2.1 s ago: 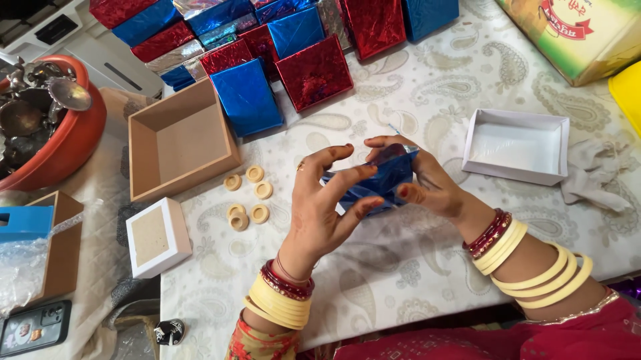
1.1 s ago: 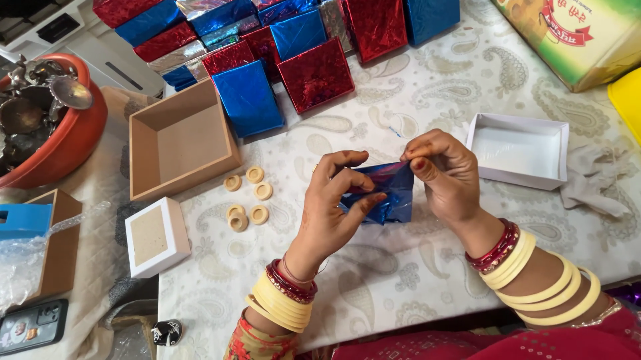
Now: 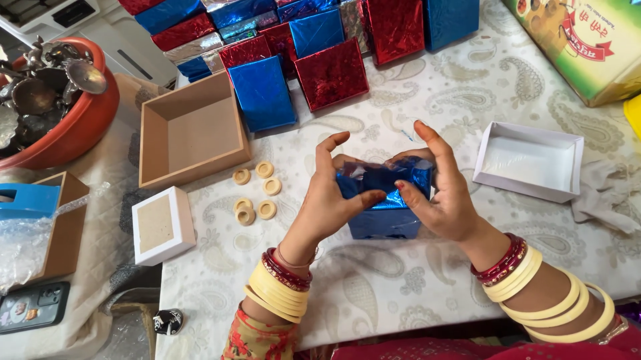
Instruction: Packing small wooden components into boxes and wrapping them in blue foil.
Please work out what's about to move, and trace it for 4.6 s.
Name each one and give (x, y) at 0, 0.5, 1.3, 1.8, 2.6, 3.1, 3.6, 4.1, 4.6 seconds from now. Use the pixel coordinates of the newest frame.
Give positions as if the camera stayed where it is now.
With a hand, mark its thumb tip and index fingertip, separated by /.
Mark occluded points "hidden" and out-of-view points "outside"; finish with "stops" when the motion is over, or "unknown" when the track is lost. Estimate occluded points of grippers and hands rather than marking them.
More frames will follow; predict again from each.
left hand: (384, 198)/(346, 133) (379, 189)/(342, 136) (385, 198)/(352, 132) (363, 203)/(350, 193) (374, 203)/(378, 181) (380, 190)/(383, 170) (382, 191)/(383, 170) (377, 199)/(376, 186) (378, 191)/(372, 174)
right hand: (398, 185)/(418, 126) (426, 172)/(390, 155) (400, 196)/(380, 183) (398, 195)/(381, 182) (400, 190)/(385, 172) (441, 154)/(406, 141) (417, 181)/(402, 173) (415, 193)/(419, 185) (412, 208)/(406, 177)

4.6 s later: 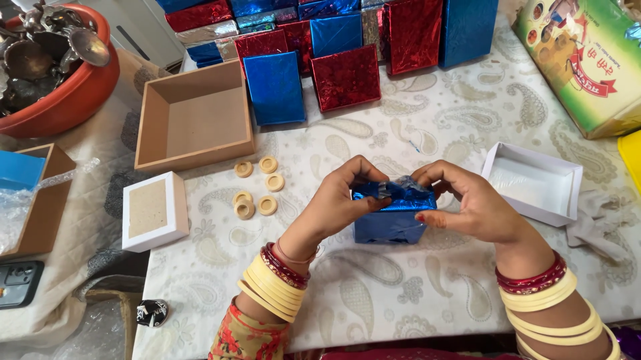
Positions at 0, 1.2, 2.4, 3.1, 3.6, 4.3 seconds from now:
small box wrapped in blue foil: (392, 212) (390, 206) (391, 207) (389, 196) (385, 190) (384, 198)
left hand: (387, 202)/(383, 184) (377, 191)/(379, 189) (383, 197)/(379, 167) (389, 204)/(385, 167) (383, 183)/(370, 159) (385, 198)/(367, 168)
right hand: (419, 221)/(416, 190) (420, 197)/(414, 190) (411, 197)/(406, 168) (410, 198)/(425, 132) (537, 166)/(587, 115) outside

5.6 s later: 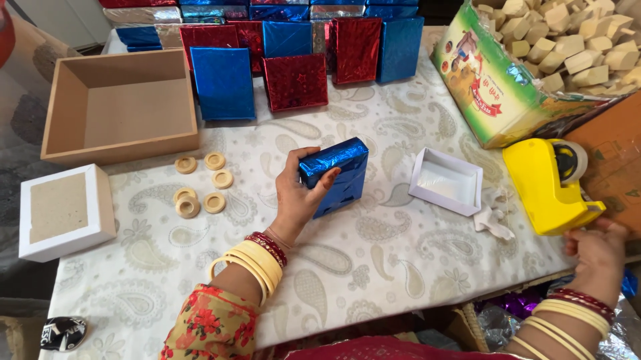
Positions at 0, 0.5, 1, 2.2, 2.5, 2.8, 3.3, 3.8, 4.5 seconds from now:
small box wrapped in blue foil: (337, 177) (338, 170) (336, 162) (324, 169) (329, 171) (325, 174) (324, 172) (334, 149) (368, 79)
left hand: (338, 171)/(315, 150) (341, 168)/(314, 149) (340, 168)/(314, 147) (294, 154)/(292, 124) (290, 157)/(273, 136) (293, 154)/(280, 138) (279, 148)/(270, 136) (289, 155)/(276, 135) (298, 150)/(279, 141)
right hand: (574, 229)/(595, 220) (402, 170)/(415, 142) (349, 159)/(363, 126) (322, 196)/(329, 160) (360, 145)/(354, 138) (348, 158)/(348, 148) (351, 161)/(352, 162) (367, 147)/(367, 134) (389, 61)/(403, 50)

